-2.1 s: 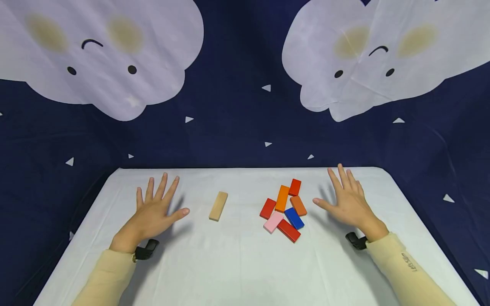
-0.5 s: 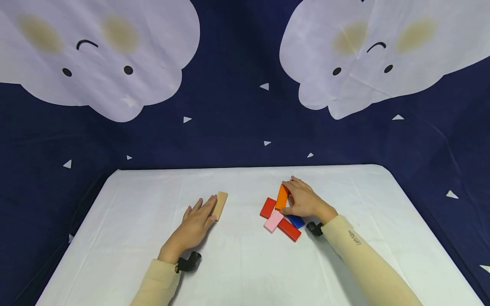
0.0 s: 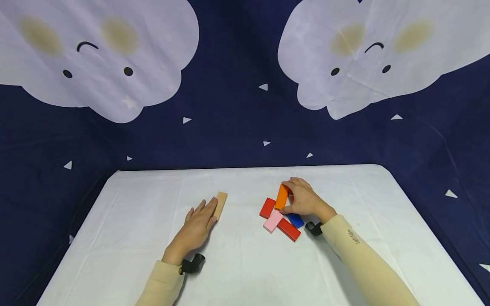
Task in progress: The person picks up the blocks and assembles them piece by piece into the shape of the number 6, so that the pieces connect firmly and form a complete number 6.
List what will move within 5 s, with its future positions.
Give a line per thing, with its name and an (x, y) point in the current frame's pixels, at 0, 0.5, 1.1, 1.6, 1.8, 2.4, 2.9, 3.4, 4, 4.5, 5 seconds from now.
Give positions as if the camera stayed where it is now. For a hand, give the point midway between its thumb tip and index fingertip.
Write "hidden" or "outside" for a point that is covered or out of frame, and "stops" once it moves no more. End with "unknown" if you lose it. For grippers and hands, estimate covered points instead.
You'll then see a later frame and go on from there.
long bright orange block: (282, 197) (280, 191) (267, 186) (257, 184) (255, 184) (248, 183) (243, 182) (239, 181) (235, 179) (232, 181) (231, 181)
right hand: (282, 197) (280, 191) (267, 187) (256, 184) (255, 184) (248, 183) (243, 182) (240, 181) (236, 179) (232, 181) (231, 182)

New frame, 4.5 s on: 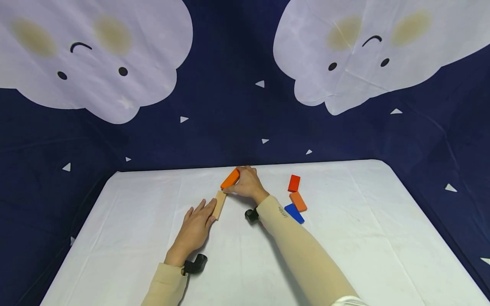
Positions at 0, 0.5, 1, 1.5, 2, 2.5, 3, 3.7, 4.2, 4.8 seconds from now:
right hand: (231, 179) (230, 180) (231, 180) (231, 179) (238, 175) (249, 174) (259, 185) (264, 199) (265, 204) (265, 205)

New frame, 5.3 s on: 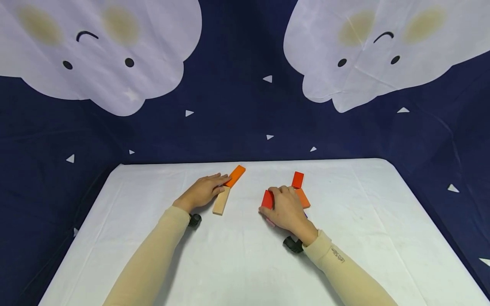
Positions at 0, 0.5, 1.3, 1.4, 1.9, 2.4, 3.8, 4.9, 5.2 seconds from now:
red block: (268, 200) (257, 201) (236, 210) (233, 211) (225, 216) (221, 221) (219, 225) stops
right hand: (265, 200) (254, 202) (232, 210) (230, 211) (221, 217) (218, 222) (216, 227) (218, 225) (226, 220)

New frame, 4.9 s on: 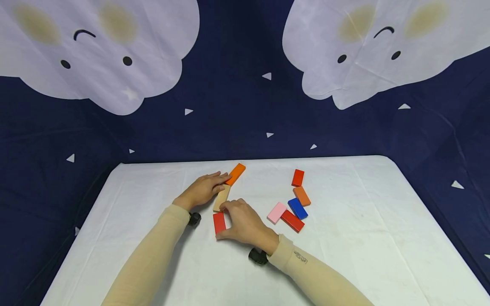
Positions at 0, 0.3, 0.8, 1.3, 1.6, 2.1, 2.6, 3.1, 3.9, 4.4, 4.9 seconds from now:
pink block: (276, 212) (276, 212) (276, 212) (276, 212) (276, 212) (276, 212) (275, 212) (275, 212) (269, 215) (263, 221) (258, 225)
right hand: (218, 224) (226, 218) (245, 213) (263, 212) (270, 212) (276, 212) (276, 214) (276, 214) (269, 216) (264, 222) (258, 226)

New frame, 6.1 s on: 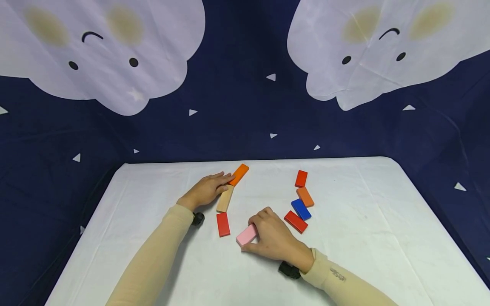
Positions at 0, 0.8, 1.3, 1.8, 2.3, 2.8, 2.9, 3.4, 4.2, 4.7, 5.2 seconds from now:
pink block: (247, 235) (241, 237) (240, 239) stops
right hand: (246, 238) (240, 241) (242, 241) (242, 243) (242, 245) (242, 243) (243, 242) (258, 233) (283, 227) (291, 224) (294, 225)

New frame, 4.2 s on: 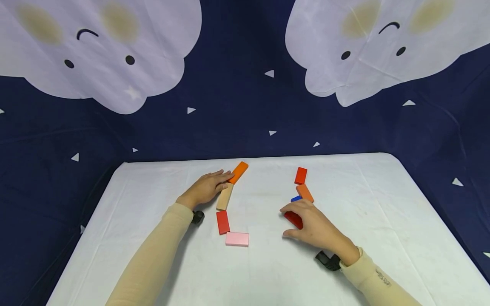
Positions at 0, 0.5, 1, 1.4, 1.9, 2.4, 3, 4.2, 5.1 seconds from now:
red block: (294, 219) (294, 219) (296, 219) (295, 220) (292, 220) (283, 223) (275, 224) (264, 227) (261, 229)
right hand: (282, 224) (291, 222) (294, 222) (293, 222) (288, 222) (280, 225) (271, 227) (260, 230) (262, 232)

